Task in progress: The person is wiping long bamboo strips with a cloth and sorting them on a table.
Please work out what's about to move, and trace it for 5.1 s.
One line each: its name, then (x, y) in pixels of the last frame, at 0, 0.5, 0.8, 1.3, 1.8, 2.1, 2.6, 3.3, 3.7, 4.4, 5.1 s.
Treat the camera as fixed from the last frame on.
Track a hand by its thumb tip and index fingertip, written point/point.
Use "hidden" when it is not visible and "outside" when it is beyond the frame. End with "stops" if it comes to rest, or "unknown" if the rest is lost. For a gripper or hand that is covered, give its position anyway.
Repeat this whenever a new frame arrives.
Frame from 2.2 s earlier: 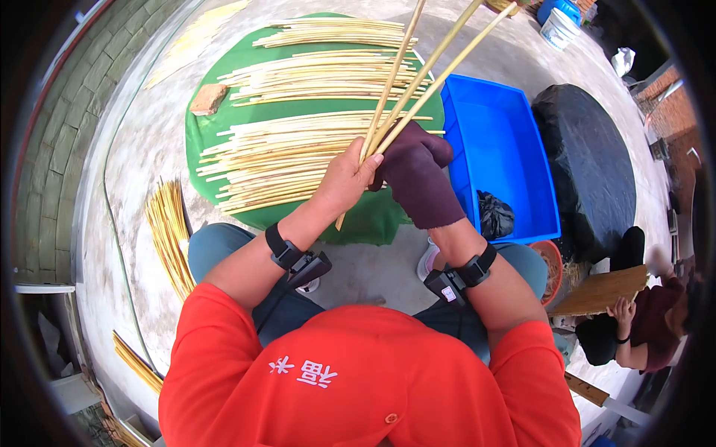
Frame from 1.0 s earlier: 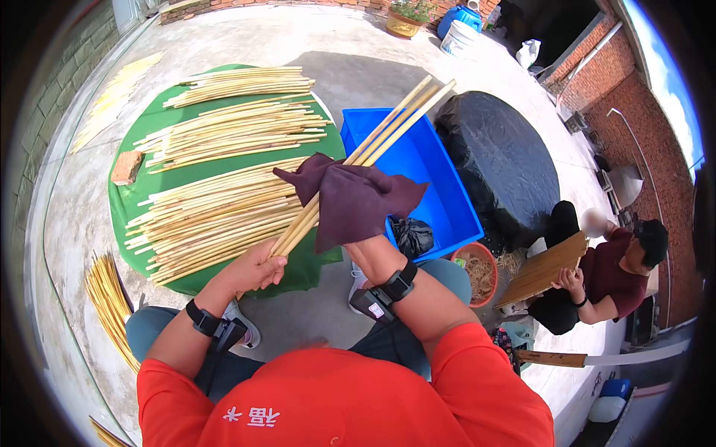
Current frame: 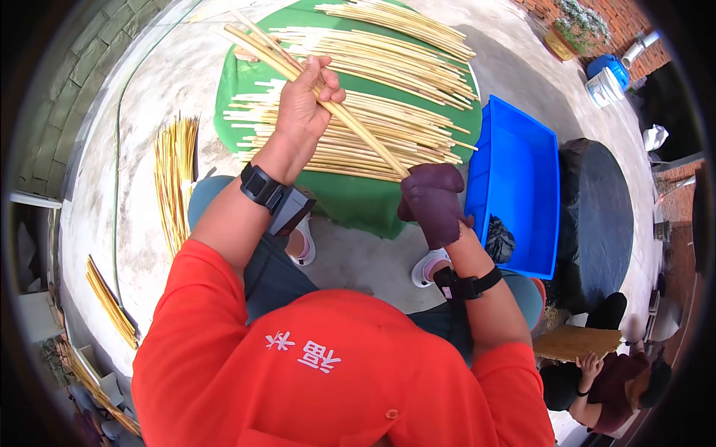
dark purple cloth: (433, 201) (419, 213) (411, 215) (440, 188) (461, 184) (461, 189) (532, 186) (495, 180) (510, 179) (494, 176) (485, 179)
bunch of bamboo strips: (327, 101) (351, 86) (361, 95) (368, 79) (476, 147) (462, 155) (451, 182) (363, 99) (359, 100) hidden hidden
left hand: (313, 53)/(330, 58) (345, 79)/(371, 80) (376, 106)/(393, 116) (374, 111)/(376, 122) (420, 187)/(410, 179) (424, 192)/(420, 199) (395, 194)/(384, 198) (325, 95)/(323, 88) (313, 105)/(323, 95) (318, 95)/(331, 91) (364, 92)/(363, 87)
right hand: (415, 201)/(419, 193) (409, 239)/(407, 214) (410, 236)/(400, 211) (429, 180)/(430, 164) (436, 204)/(440, 176) (442, 209)/(448, 186) (535, 158)/(534, 156) (475, 157)/(480, 148) (491, 150)/(494, 159) (477, 145)/(483, 151) (466, 169)/(472, 161)

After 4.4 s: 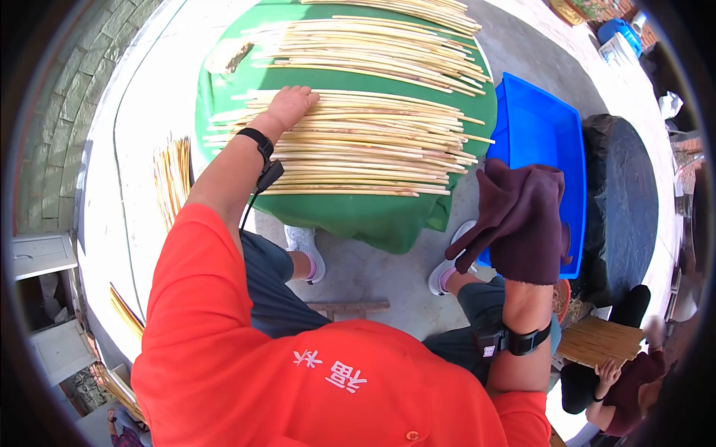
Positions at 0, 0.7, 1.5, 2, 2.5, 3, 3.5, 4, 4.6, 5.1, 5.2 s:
dark purple cloth: (517, 220) (504, 218) (488, 208) (494, 212) (477, 205) (430, 236) (433, 230) (471, 227) (505, 214) (459, 214) (459, 217)
bunch of bamboo strips: hidden (369, 67) (365, 79) (365, 78) outside (297, 71) (368, 77) (498, 164) (493, 170) (485, 167) (482, 168)
left hand: (300, 104)/(315, 95) (354, 91)/(352, 84) (330, 72)/(336, 66) (325, 72)/(330, 69) outside (323, 74)/(330, 68) (400, 126)/(404, 110) (442, 237)/(445, 241) (415, 234)/(414, 220) (425, 232)/(419, 230) (426, 231)/(420, 236)
right hand: (496, 176)/(503, 184) (480, 203)/(488, 191) (456, 205)/(457, 188) (471, 184)/(472, 177) (437, 183)/(451, 171) (399, 223)/(416, 201) (401, 219)/(424, 211) (455, 217)/(458, 210) (478, 198)/(476, 188) (427, 223)/(433, 217) (426, 235)/(435, 222)

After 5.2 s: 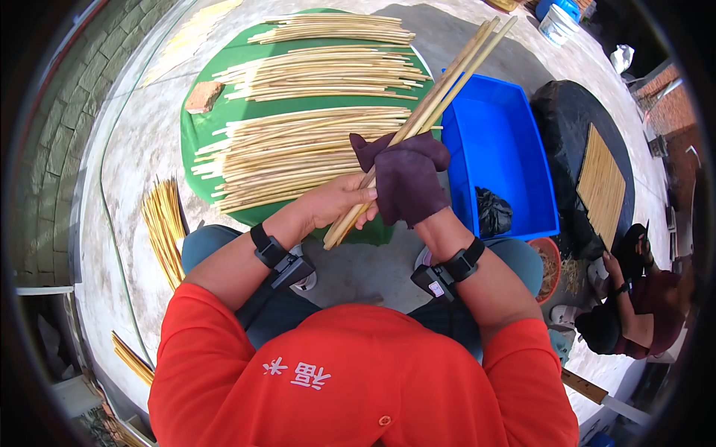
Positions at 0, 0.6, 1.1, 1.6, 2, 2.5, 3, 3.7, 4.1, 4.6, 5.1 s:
dark purple cloth: (406, 174) (496, 140) (404, 182) (405, 180) (508, 141) (492, 134) (542, 149) (398, 183) (405, 180) (491, 146) (472, 143)
bunch of bamboo strips: (412, 129) (416, 166) (428, 143) (415, 141) (418, 159) (411, 157) (371, 137) (424, 131) (428, 137) (411, 151) (349, 100)
left hand: (379, 186)/(377, 195) (356, 207)/(355, 213) (370, 187)/(363, 178) (379, 193)/(373, 202) (349, 204)/(338, 204) (341, 207)/(334, 210) (294, 180)/(289, 179) (365, 198)/(379, 192) (371, 194)/(363, 174) (326, 195)/(327, 183) (333, 172)/(338, 171)
right hand: (384, 196)/(387, 182) (473, 125)/(478, 122) (386, 177)/(388, 180) (387, 179)/(391, 180) (470, 136)/(483, 117) (454, 115)/(460, 106) (512, 127)/(514, 119) (372, 204)/(383, 184) (388, 172)/(390, 168) (457, 138)/(467, 116) (432, 125)/(439, 122)

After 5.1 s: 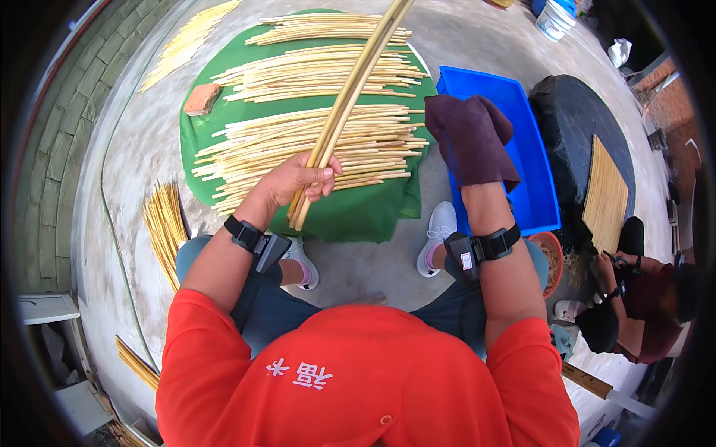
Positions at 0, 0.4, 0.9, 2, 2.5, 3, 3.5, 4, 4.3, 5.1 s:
dark purple cloth: (471, 139) (402, 160) (385, 188) (372, 209) (370, 214) (382, 216) (410, 159) (413, 157) (441, 150) (417, 166)
bunch of bamboo strips: (347, 98) (406, 117) (327, 126) (275, 126) (298, 128) (253, 131) (346, 128) (401, 139) (428, 142) (415, 135)
left hand: (333, 170)/(337, 169) (379, 204)/(387, 208) (329, 117)/(356, 113) (294, 119)/(296, 119) (319, 128)/(322, 127) (234, 99)/(238, 97) (351, 164)/(369, 162) (393, 203)/(397, 197) (385, 198)/(383, 186) (380, 190)/(381, 194)
right hand: (430, 121)/(437, 119) (382, 158)/(386, 148) (361, 200)/(364, 197) (346, 240)/(356, 215) (339, 238)/(341, 215) (358, 240)/(370, 230) (391, 159)/(394, 152) (378, 171)/(373, 150) (414, 151)/(417, 145) (393, 160)/(387, 156)

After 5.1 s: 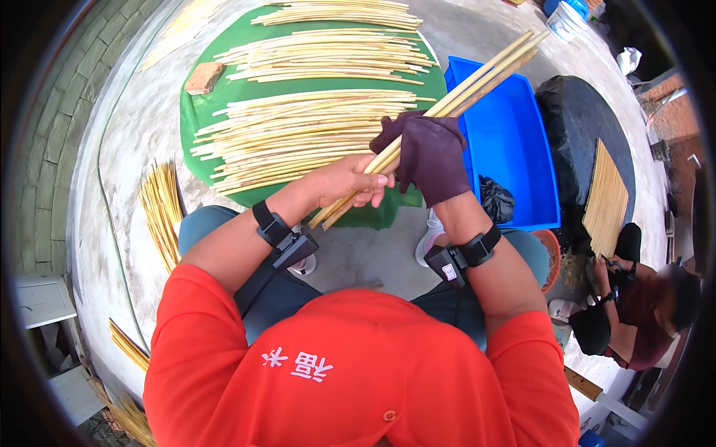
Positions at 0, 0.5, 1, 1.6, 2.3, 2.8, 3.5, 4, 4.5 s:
dark purple cloth: (427, 154) (502, 129) (415, 167) (422, 162) (408, 168) (507, 130) (548, 133) (416, 173) (393, 194)
bunch of bamboo strips: (427, 123) (420, 140) (432, 129) (426, 131) (414, 130) (425, 148) (307, 101) (313, 100) (312, 109)
left hand: (388, 177)/(389, 181) (357, 180)/(354, 181) (370, 171)/(358, 163) (382, 178)/(382, 181) (381, 173)/(382, 178) (359, 182)/(359, 186) (257, 137)/(259, 132) (256, 125)/(257, 114) (246, 129)/(250, 121)
right hand: (404, 147)/(397, 142) (476, 111)/(476, 106) (400, 156)/(391, 150) (404, 148)/(401, 150) (385, 164)/(388, 162) (487, 113)/(485, 110) (528, 114)/(524, 106) (392, 165)/(396, 148) (379, 209)/(377, 197)

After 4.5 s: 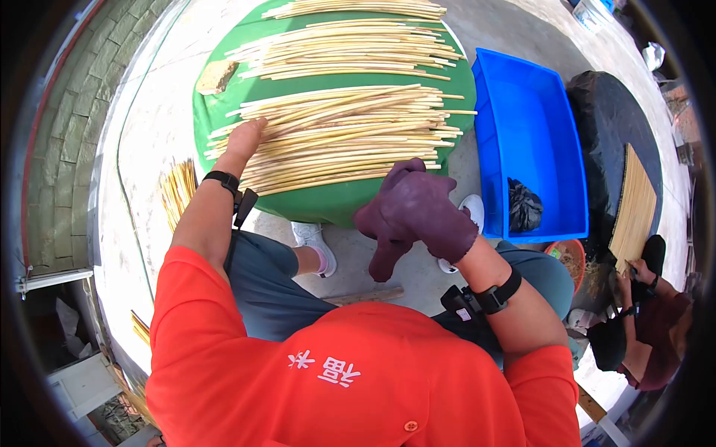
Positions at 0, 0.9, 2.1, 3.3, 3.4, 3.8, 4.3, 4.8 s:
dark purple cloth: (414, 215) (437, 199) (492, 182) (465, 164) (466, 164) (463, 168) (395, 215) (436, 176)
bunch of bamboo strips: hidden hidden hidden (348, 75) (350, 71) outside (270, 58) (377, 63)
left hand: (260, 132)/(263, 123) (304, 150)/(305, 113) (358, 177)/(341, 128) (317, 72)/(319, 67) (319, 70)/(320, 65) (344, 13)/(341, 10) (282, 41)/(289, 33) (380, 119)/(391, 115)
right hand: (397, 232)/(396, 218) (430, 186)/(432, 182) (451, 159)/(476, 177) (429, 163)/(443, 154) (429, 166)/(443, 155) (422, 159)/(440, 157) (378, 238)/(388, 197) (412, 170)/(410, 162)

